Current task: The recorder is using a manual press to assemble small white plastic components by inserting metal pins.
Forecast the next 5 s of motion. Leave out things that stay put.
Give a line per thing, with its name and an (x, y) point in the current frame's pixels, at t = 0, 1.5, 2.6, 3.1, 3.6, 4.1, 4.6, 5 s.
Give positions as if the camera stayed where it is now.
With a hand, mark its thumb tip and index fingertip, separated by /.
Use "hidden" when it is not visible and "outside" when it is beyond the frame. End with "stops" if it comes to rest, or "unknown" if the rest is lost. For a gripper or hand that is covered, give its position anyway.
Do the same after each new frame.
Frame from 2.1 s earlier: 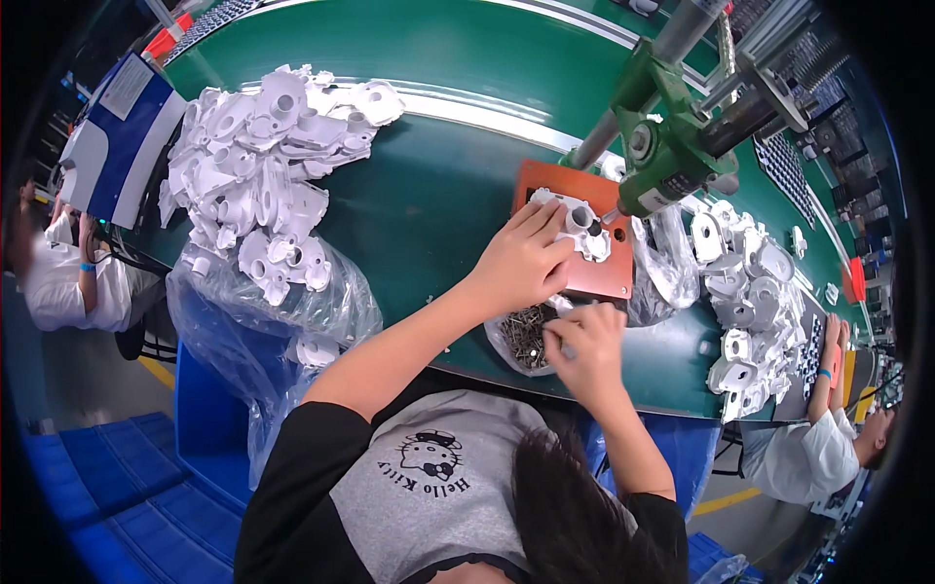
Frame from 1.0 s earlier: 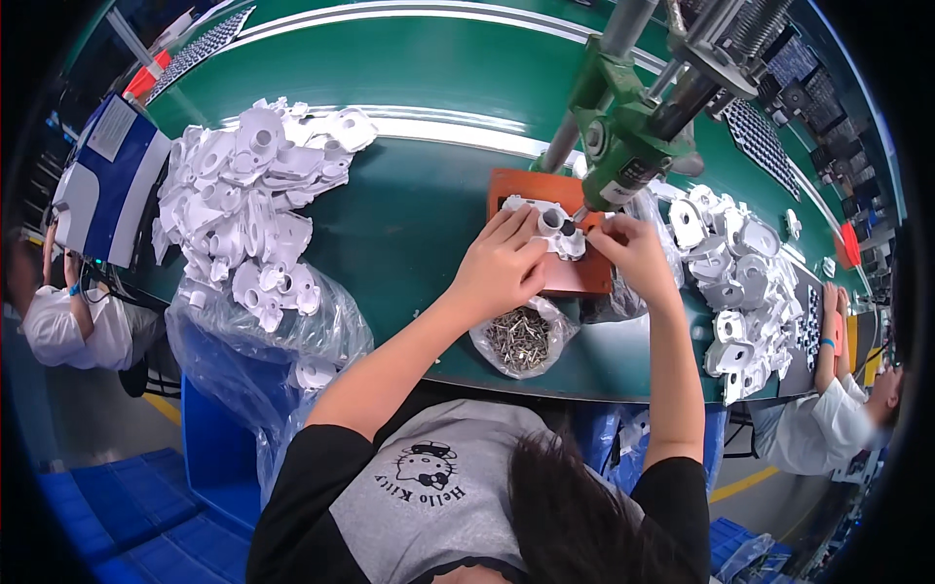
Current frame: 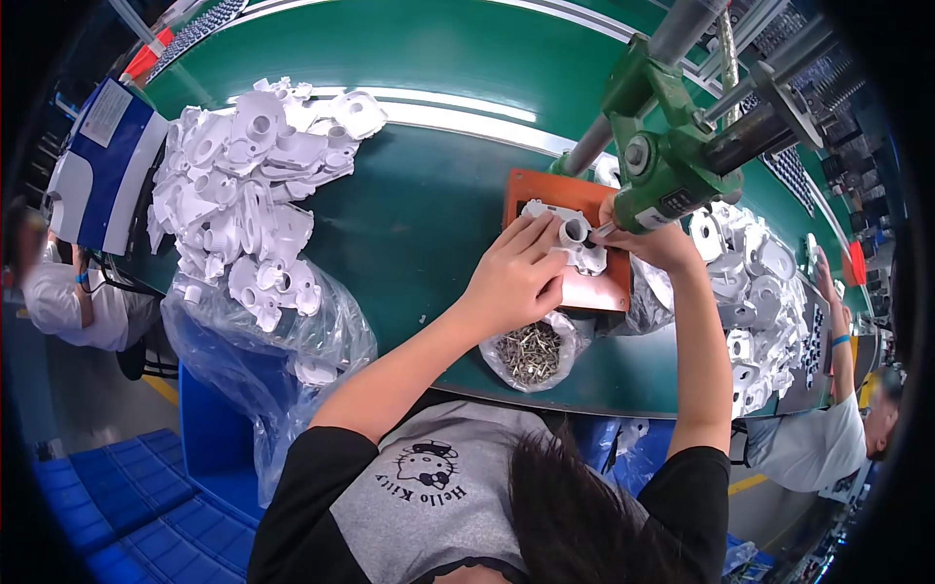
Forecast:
white plastic housing assembly: (570, 237) (550, 226) (565, 84) (565, 84) (565, 84) (565, 84) (565, 84) hidden
white plastic housing with tube: (253, 291) (253, 291) (253, 291) (273, 280) (280, 271) (521, 381) (506, 309) (507, 288)
white plastic cover plate: hidden hidden hidden (759, 373) (725, 334) (547, 372) (543, 325) (523, 306)
metal press lever with red tip: (728, 51) (776, 136) (730, 39) stops
left hand: (555, 272)/(559, 256) (551, 271)/(554, 221) (491, 168)/(471, 120) (289, 296)/(269, 269) (271, 286)/(267, 287) (508, 371)/(525, 341) (487, 320)/(511, 287) (515, 325)/(504, 275)
right hand: (597, 236)/(608, 226) (821, 110)/(815, 79) (732, 358)/(757, 354) (763, 371)/(777, 377) (723, 347)/(743, 331) (561, 373)/(538, 325) (556, 332)/(560, 297) (590, 309)/(591, 284)

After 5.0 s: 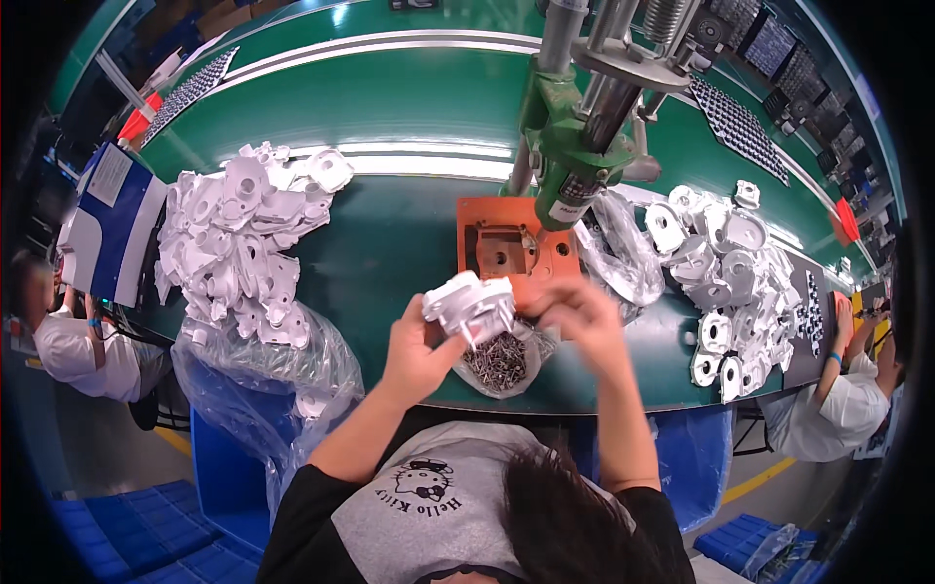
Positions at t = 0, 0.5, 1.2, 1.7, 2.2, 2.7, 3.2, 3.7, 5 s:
white plastic housing with tube: (462, 299) (523, 246) (521, 249) (515, 246) (522, 249) stops
white plastic cover plate: (476, 312) (536, 261) stops
left hand: (470, 330)/(456, 287) (513, 266)/(514, 250) (518, 287)/(510, 268) (521, 289)/(512, 269) (515, 282)/(516, 265) unknown
right hand: (544, 310)/(544, 288) (592, 217)/(593, 215) (556, 243)/(558, 236) (546, 268)/(544, 251) (497, 371)/(491, 358) (521, 334)/(518, 325) (574, 252)/(567, 244) (556, 240)/(556, 228) (563, 273)/(550, 244)

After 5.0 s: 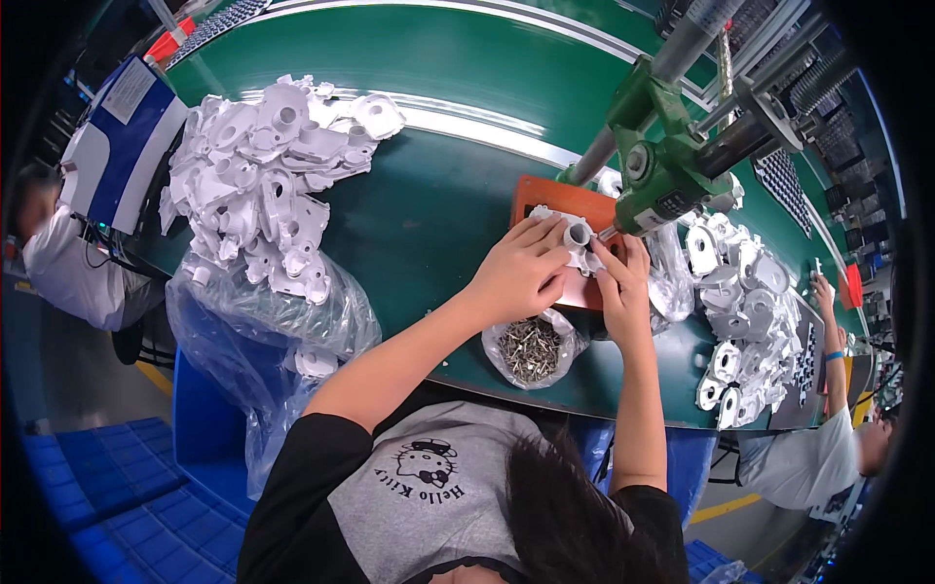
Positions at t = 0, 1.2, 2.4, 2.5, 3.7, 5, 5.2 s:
white plastic housing with tube: (574, 239) (583, 246) (556, 190) (547, 176) (604, 102) stops
white plastic cover plate: (584, 260) (598, 266) (555, 199) (549, 184) (597, 102) stops
white plastic housing with tube: (302, 277) (302, 277) (302, 277) (302, 277) (309, 270) (548, 345) (554, 349)
white plastic cover plate: (725, 361) (725, 361) (723, 361) (724, 357) (734, 351) (568, 342) (572, 344)
metal press lever with red tip: (725, 64) (718, 311) (723, 52) stops
right hand: (603, 271)/(597, 240) (687, 470)/(680, 452) (708, 358)/(740, 355) (709, 354)/(741, 353) (723, 342)/(748, 340) (547, 394)/(580, 308) (557, 397)/(585, 309)

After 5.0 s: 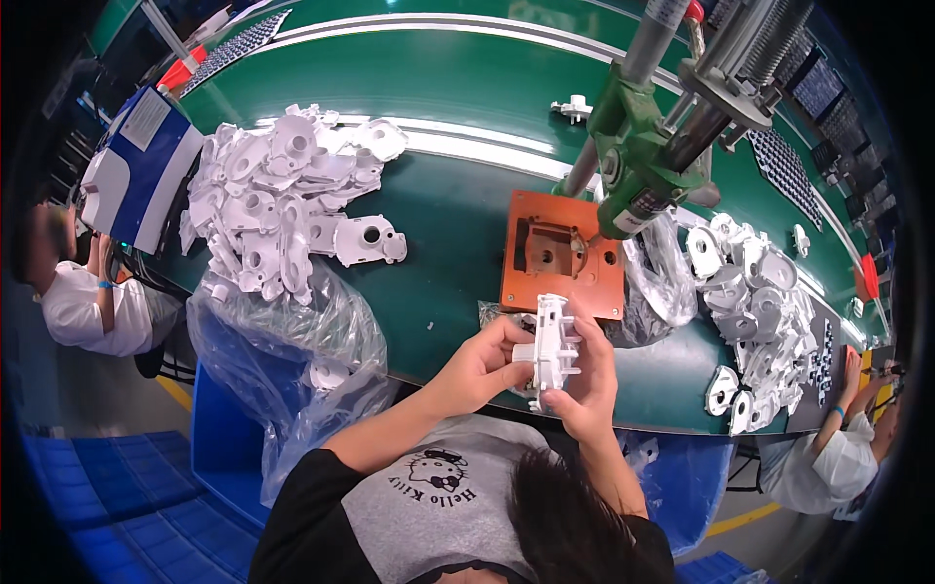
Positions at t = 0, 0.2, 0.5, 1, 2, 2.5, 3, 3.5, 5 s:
white plastic housing with tube: (538, 352) (544, 355) (568, 357) (583, 297) (566, 252) stops
white plastic cover plate: (557, 347) (559, 351) (583, 371) (586, 309) (574, 269) (580, 272) (583, 270) stops
small black bushing: hidden hidden hidden hidden (649, 275) (590, 250) stops
left hand: (529, 365)/(530, 343) (534, 374)/(536, 349) (542, 397)/(548, 341) (542, 324)/(548, 305) (539, 271)/(546, 262) (559, 300)/(551, 270) (555, 288)/(548, 267) stops
right hand: (539, 399)/(571, 315) (548, 402)/(576, 317) (602, 366)/(575, 303) (656, 290)/(652, 278) (649, 278)/(656, 268) (593, 256)/(595, 246) (576, 277)/(585, 246) (527, 361)/(521, 350) (516, 359)/(524, 352)

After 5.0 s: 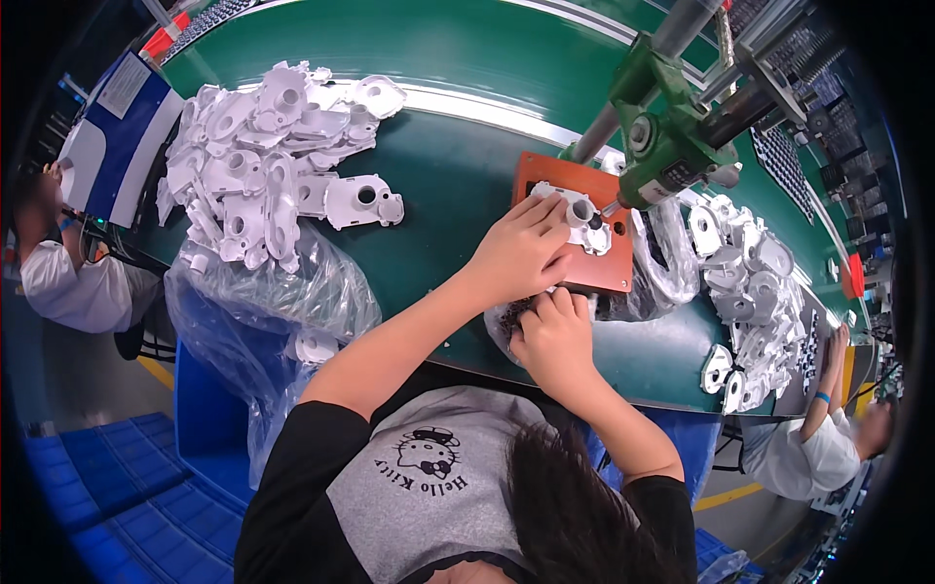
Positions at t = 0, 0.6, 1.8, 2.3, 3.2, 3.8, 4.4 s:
white plastic housing with tube: (577, 218) (572, 215) (567, 208) (600, 226) (679, 258) (579, 145) (641, 46)
white plastic cover plate: (593, 239) (588, 237) (583, 231) (615, 250) (678, 273) (573, 156) (636, 40)
white plastic cover plate: (716, 368) (716, 368) (716, 368) (716, 368) (716, 368) (709, 368) (679, 330)
metal press lever with red tip: (726, 44) (726, 44) (726, 44) (750, 33) (744, 134) (726, 32) (726, 32)
left hand: (562, 253)/(557, 231) (563, 254)/(559, 234) (563, 253)/(556, 236) (571, 253)/(564, 237) (559, 253)/(564, 200) (529, 133)/(516, 123) (369, 210)/(365, 177)
right hand: (521, 330)/(529, 322) (555, 322)/(556, 315) (609, 225)/(609, 210) unknown

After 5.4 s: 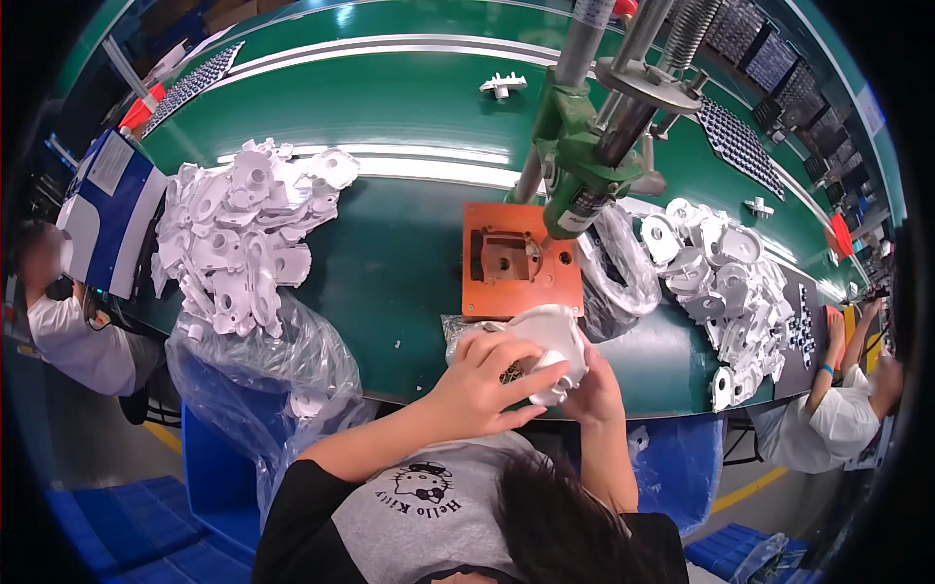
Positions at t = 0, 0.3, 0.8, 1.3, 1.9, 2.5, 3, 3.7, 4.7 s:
white plastic housing with tube: (544, 365) (543, 375) (525, 258) stops
white plastic cover plate: (557, 339) (552, 397) (542, 272) stops
small black bushing: hidden hidden (607, 268) (602, 257) (557, 253) (547, 255) (539, 256) stops
left hand: (531, 404)/(558, 366) (512, 401)/(532, 367) (513, 282)/(510, 269) (515, 277)/(516, 266) (512, 284)/(511, 272) (524, 320)/(510, 281) (526, 296)/(509, 276) (521, 287)/(509, 276) (513, 282)/(506, 278)
right hand: (590, 344)/(546, 318) (571, 338)/(525, 345) (606, 271)/(610, 261) (610, 257)/(614, 253) (561, 250)/(564, 250) (550, 254)/(561, 225) (506, 358)/(507, 350) (518, 340)/(521, 335) (558, 252)/(558, 247)

